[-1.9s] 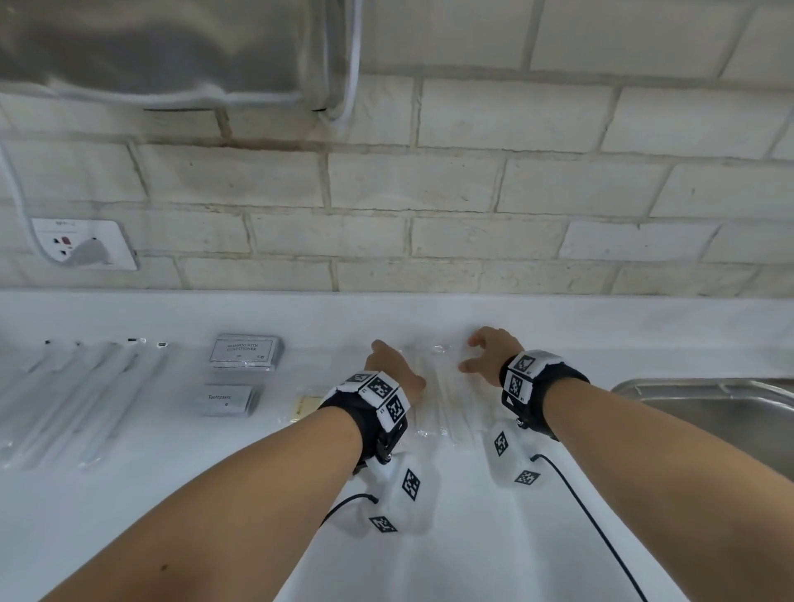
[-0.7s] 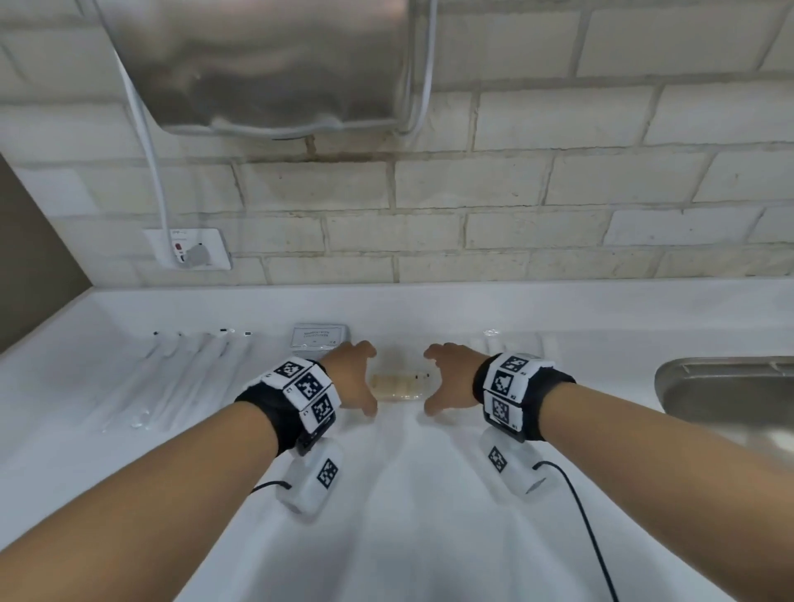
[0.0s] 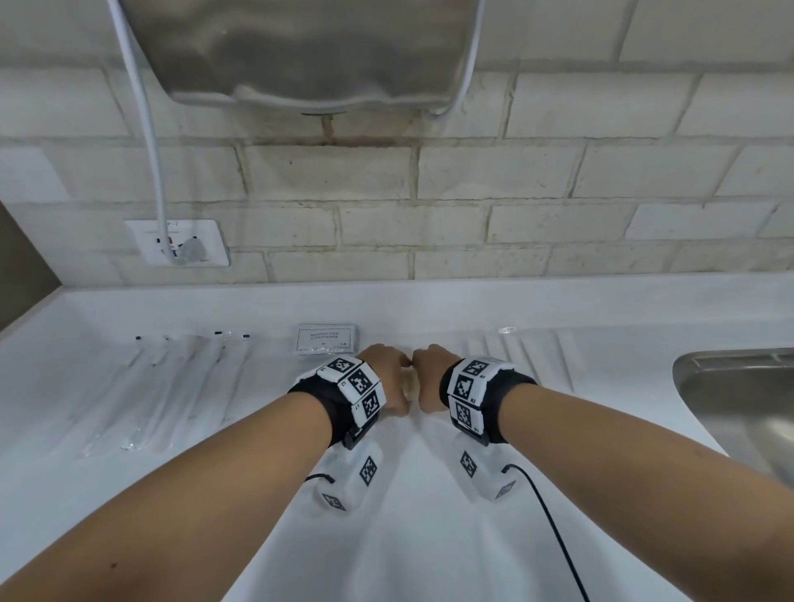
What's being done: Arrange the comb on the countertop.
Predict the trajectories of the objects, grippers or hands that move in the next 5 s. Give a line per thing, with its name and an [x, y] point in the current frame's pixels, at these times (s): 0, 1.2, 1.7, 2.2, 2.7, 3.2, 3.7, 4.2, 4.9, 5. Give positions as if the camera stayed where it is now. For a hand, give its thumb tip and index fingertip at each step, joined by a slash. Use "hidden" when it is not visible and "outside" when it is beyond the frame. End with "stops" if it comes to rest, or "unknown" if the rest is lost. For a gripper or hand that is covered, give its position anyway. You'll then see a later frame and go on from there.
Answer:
yellow packets in clear wrap: [411, 384] [414, 345] [412, 342] [404, 335] stops
comb in clear sleeve: hidden hidden hidden hidden hidden [457, 366] [477, 372] [465, 376] [457, 374] [458, 375]
comb in clear sleeve: hidden hidden hidden hidden hidden [483, 378] [509, 375] [494, 368] stops
left hand: [405, 410]/[409, 371] [398, 369]/[388, 322] [381, 352]/[379, 351] [368, 350]/[369, 349] [368, 347]/[370, 349] [450, 367]/[444, 357] [486, 413]/[491, 390] [450, 404]/[452, 383] [441, 392]/[444, 372] [440, 390]/[444, 371]
right hand: [430, 400]/[418, 371] [428, 364]/[435, 329] [435, 354]/[444, 356] [423, 349]/[426, 346] [422, 349]/[425, 345] [501, 368]/[487, 354] [531, 419]/[502, 395] [485, 405]/[485, 385] [487, 399]/[476, 376] [486, 396]/[477, 375]

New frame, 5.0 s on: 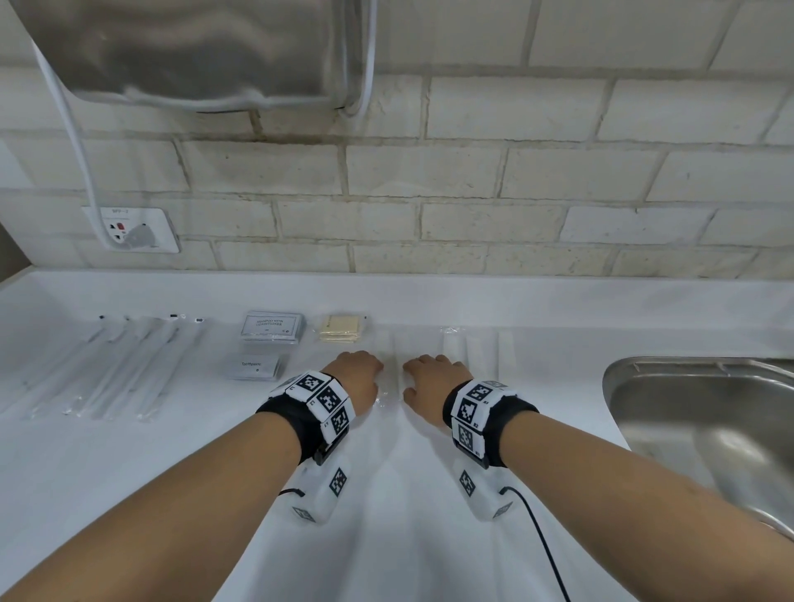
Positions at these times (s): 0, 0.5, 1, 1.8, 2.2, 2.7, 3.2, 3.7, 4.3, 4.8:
comb in clear sleeve: [454, 345] [454, 345] [454, 345] [435, 355] [432, 352] [425, 350] [432, 351] stops
comb in clear sleeve: [476, 353] [476, 353] [476, 353] [463, 359] [461, 358] [458, 358] [457, 358] [459, 354] stops
comb in clear sleeve: [507, 356] [507, 356] [507, 356] [507, 356] [507, 356] [507, 356] [507, 356] [501, 356] [481, 355] [483, 356]
left hand: [367, 379]/[379, 362] [376, 382]/[380, 365] [378, 375]/[383, 350] [435, 393]/[436, 383] [440, 392]/[435, 376] [438, 393]/[432, 378] [433, 393]/[433, 377] [468, 401]/[466, 386] [466, 404]/[466, 392] [466, 404]/[465, 394]
right hand: [407, 386]/[407, 367] [403, 386]/[408, 367] [409, 379]/[415, 355] [465, 392]/[463, 371] [457, 390]/[458, 369] [462, 388]/[462, 371] [459, 393]/[459, 359] [501, 394]/[498, 373] [492, 390]/[479, 361] [488, 390]/[488, 374]

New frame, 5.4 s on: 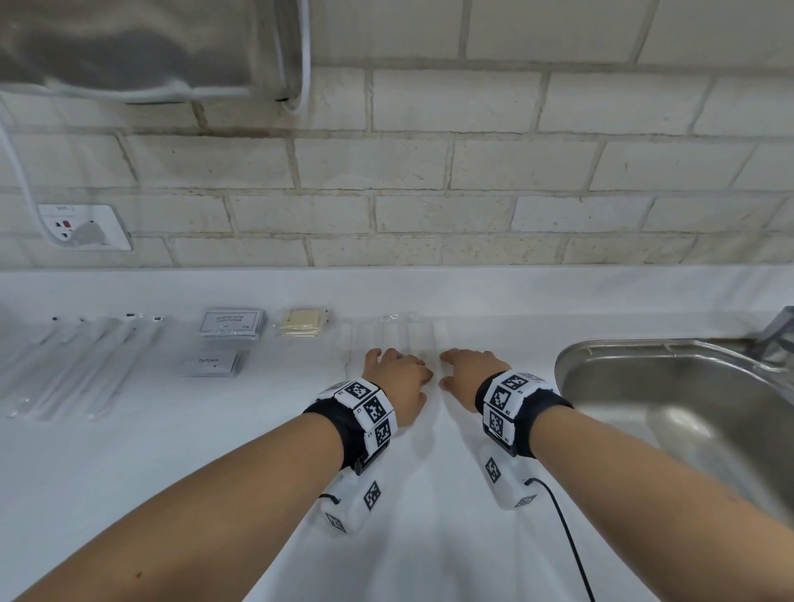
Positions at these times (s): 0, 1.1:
left hand: [421, 391]/[426, 381] [336, 371]/[345, 355]
right hand: [445, 377]/[446, 360] [375, 388]/[364, 366]

